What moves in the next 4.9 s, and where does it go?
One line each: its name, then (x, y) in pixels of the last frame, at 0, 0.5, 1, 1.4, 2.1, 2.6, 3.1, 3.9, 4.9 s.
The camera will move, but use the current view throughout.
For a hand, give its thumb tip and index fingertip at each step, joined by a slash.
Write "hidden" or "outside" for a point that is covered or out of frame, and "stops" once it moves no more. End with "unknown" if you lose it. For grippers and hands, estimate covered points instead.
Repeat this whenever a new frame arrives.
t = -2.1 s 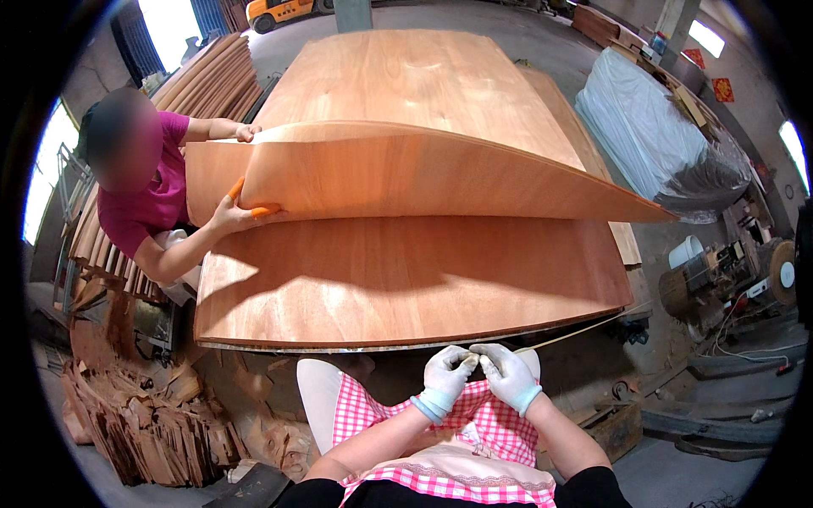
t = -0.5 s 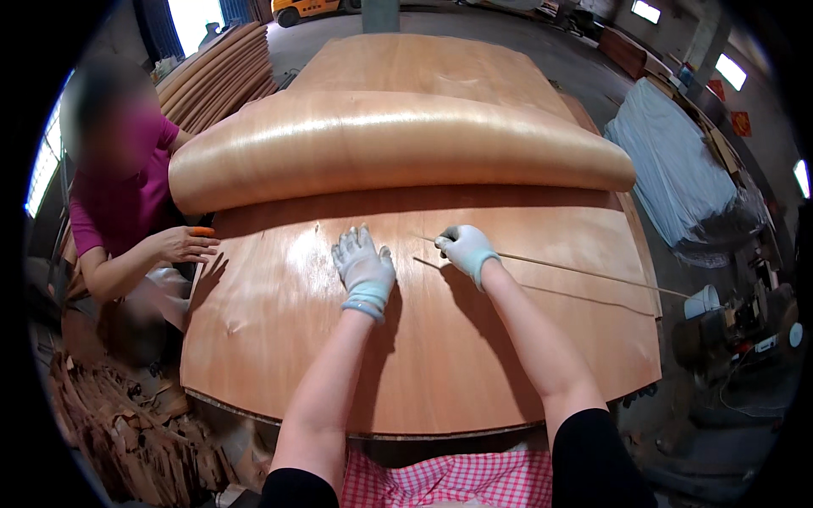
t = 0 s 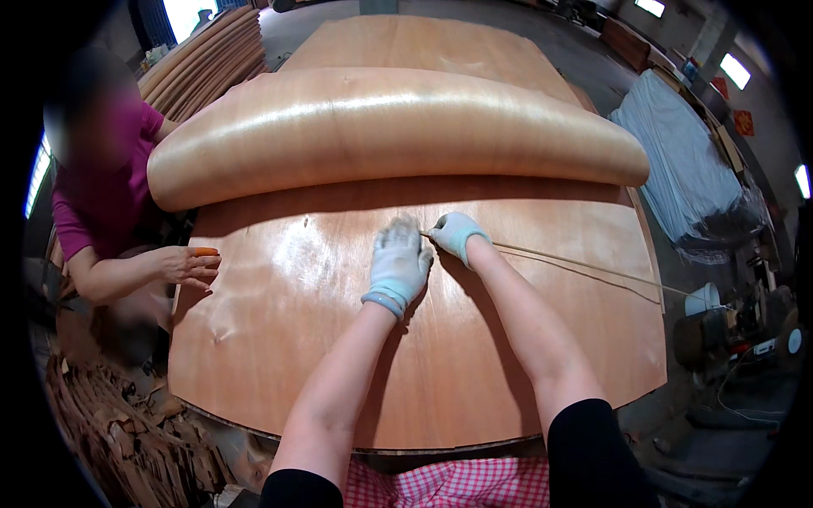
long thin brown paper tape: (559, 259) (564, 268) (579, 332) (582, 333) (587, 336) (589, 342) (587, 342) (588, 348) (435, 421)
left hand: (423, 246)/(405, 219) (435, 254)/(433, 233) (399, 311)/(372, 278) (418, 316)/(376, 280) (385, 326)/(329, 305) (458, 358)/(423, 329) (452, 360)/(435, 331) (453, 355)/(445, 327) (351, 408)/(347, 406)
right hand: (431, 235)/(435, 239) (458, 243)/(463, 245) (441, 321)/(448, 321) (453, 323)/(461, 321) (469, 311)/(471, 313) (461, 323)/(459, 327) (460, 333)/(463, 334) (468, 352)/(473, 351) (481, 428)/(483, 422)

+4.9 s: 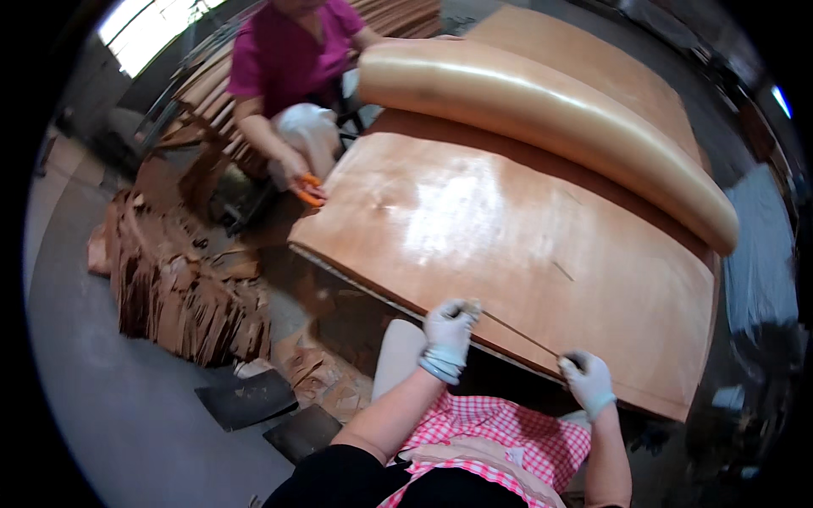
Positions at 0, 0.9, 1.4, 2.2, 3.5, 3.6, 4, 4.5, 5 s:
long thin brown paper tape: (533, 342) (465, 325) (533, 357) (636, 392) (645, 401) (707, 419) (709, 421) (677, 405) (684, 423)
left hand: (472, 307)/(471, 303) (316, 238)/(309, 239) (309, 237)/(275, 231) (552, 352)/(559, 312) unknown
right hand: (563, 363)/(563, 362) (587, 382)/(591, 385) (591, 383)/(602, 390) (590, 377)/(591, 375) (646, 413)/(657, 402) (661, 418)/(668, 410) (660, 414)/(654, 417) (604, 383)/(603, 388) (611, 415)/(608, 419)

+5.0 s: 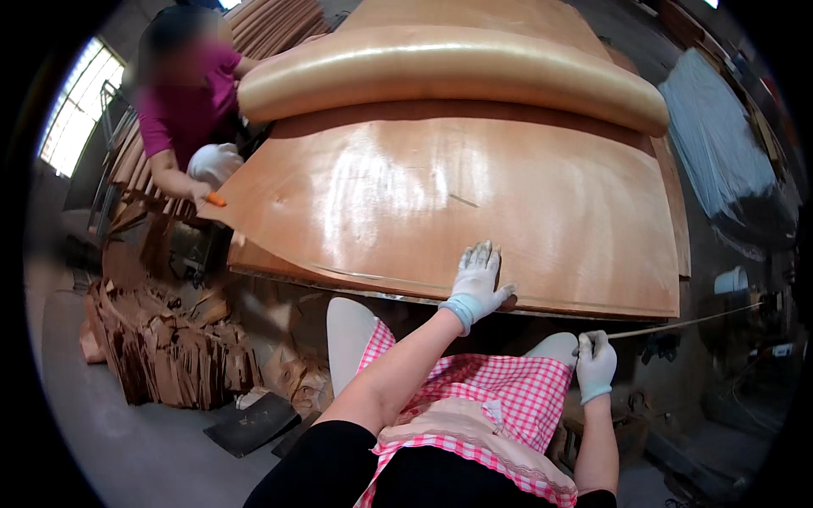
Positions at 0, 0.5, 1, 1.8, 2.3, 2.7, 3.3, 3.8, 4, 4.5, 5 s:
long thin brown paper tape: (673, 325) (673, 327) (657, 333) (623, 329) (650, 344) (649, 352) (662, 368) (659, 400) (656, 390) (648, 379) (655, 370)
left hand: (512, 284)/(496, 247) (454, 291)/(437, 252) (376, 296)/(373, 277) (461, 332)/(465, 314) (522, 359)/(525, 345) (511, 367)/(511, 364) (550, 363)/(547, 377) (560, 401)/(563, 414) (553, 401)/(558, 407) (538, 368)/(544, 374) (525, 357)/(527, 366)
right hand: (582, 337)/(582, 342) (571, 339)/(570, 344) (527, 346)/(532, 346) (510, 344)/(508, 321) (534, 363)/(541, 323) (540, 356)/(535, 329) (560, 424)/(597, 378) (547, 446)/(590, 399) (547, 438)/(590, 391) (546, 437)/(588, 392) (565, 438)/(614, 402)

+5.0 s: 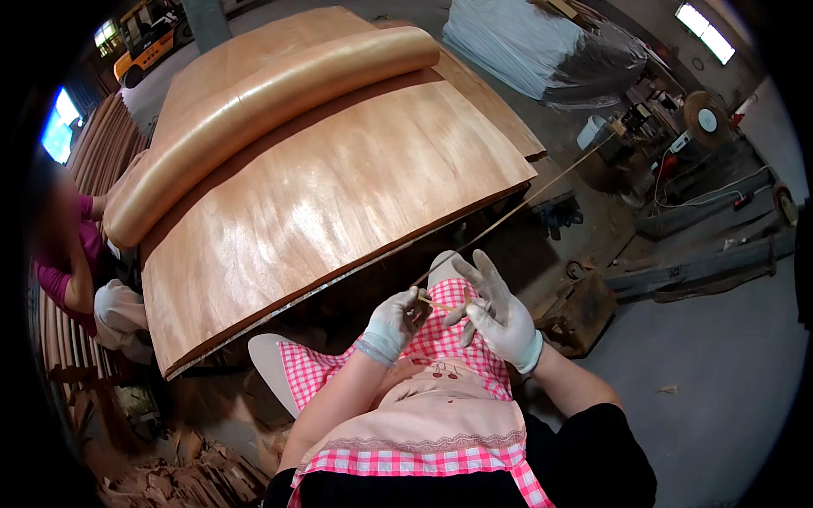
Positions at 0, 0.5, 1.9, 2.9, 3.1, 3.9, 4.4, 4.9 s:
long thin brown paper tape: (514, 210) (520, 244) (453, 223) (367, 250) (354, 262) (270, 319) (277, 312) (284, 306)
left hand: (411, 286)/(419, 292) (389, 303)/(393, 288) (279, 334)/(278, 330) (239, 341)/(238, 340) (238, 346)/(237, 345) (186, 368)/(185, 371) (183, 362)/(184, 367) (189, 359)/(187, 365)
right hand: (474, 309)/(482, 247) (431, 303)/(421, 233) (398, 263)/(401, 261) (302, 300)/(310, 295) (287, 311)/(295, 306) (391, 245)/(399, 248) (413, 235)/(421, 238) (413, 238)/(423, 240)

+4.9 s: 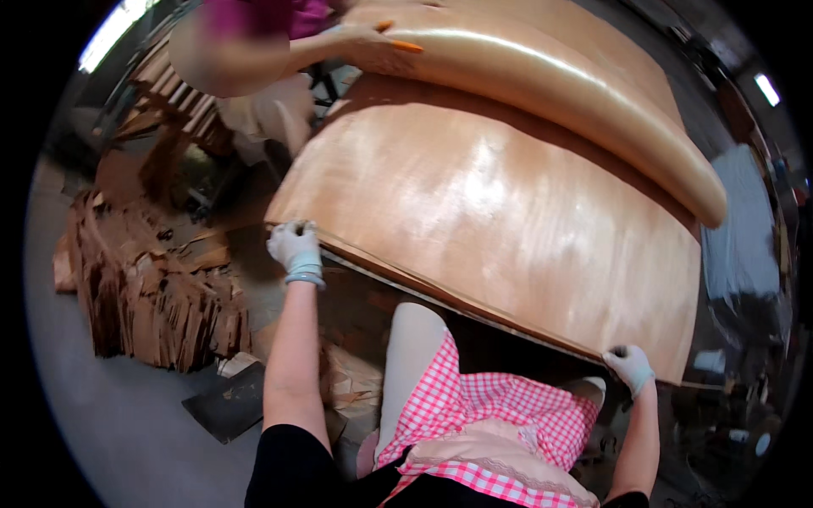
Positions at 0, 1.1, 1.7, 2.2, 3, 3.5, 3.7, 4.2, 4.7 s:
long thin brown paper tape: (476, 302) (638, 363) (625, 362) (699, 383) (686, 398) (679, 392) (680, 385) (684, 389) (681, 393)
left hand: (309, 225)/(300, 227) (569, 331)/(580, 294) (554, 332)/(564, 291) (554, 332)/(566, 294) (481, 276)/(454, 244) (393, 239)/(357, 225) (362, 225)/(327, 209) (317, 226)/(295, 218) (303, 218)/(295, 215)
right hand: (605, 356)/(605, 362) (592, 346)/(595, 345) (667, 373)/(666, 371) (667, 370)/(666, 369) (653, 391)/(647, 393) (635, 372)/(631, 376) (637, 361)/(633, 368) (635, 348)/(631, 355) (630, 352)/(626, 357)

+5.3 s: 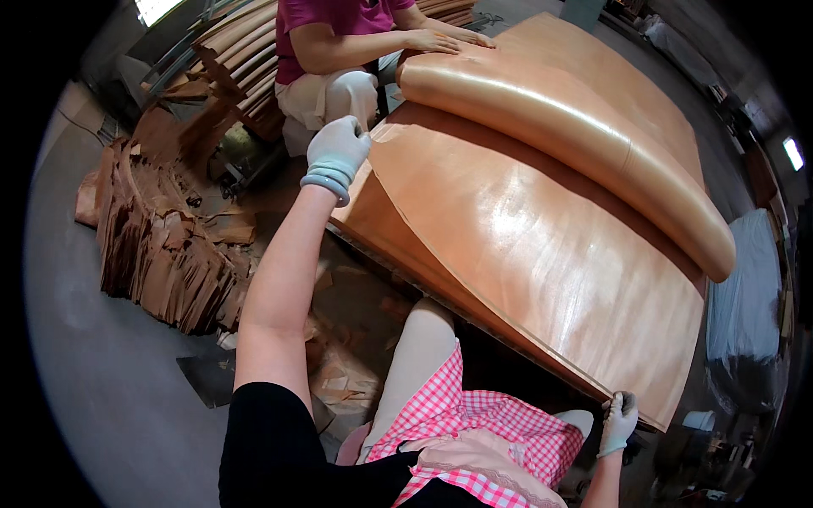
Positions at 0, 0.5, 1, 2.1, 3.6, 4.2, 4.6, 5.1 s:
long thin brown paper tape: (667, 429) (669, 431) (665, 430) (612, 426) (614, 430) (617, 429) (594, 423) (591, 416)
large thin wood veneer sheet: (533, 235) (556, 239) (530, 256) (530, 256) hidden hidden hidden hidden
left hand: (367, 134)/(357, 138) (389, 103)/(385, 93) (402, 213)/(381, 191) (499, 355)/(505, 336) (488, 357)/(490, 351) (502, 365)/(504, 361) (485, 336)/(481, 332) (460, 311)/(453, 307)
right hand: (618, 393)/(614, 398) (620, 393)/(615, 397) (610, 399)/(606, 402) (518, 390)/(520, 367) (564, 411)/(561, 408) (555, 405)/(553, 404) (551, 405)/(549, 402) (527, 391)/(525, 388)

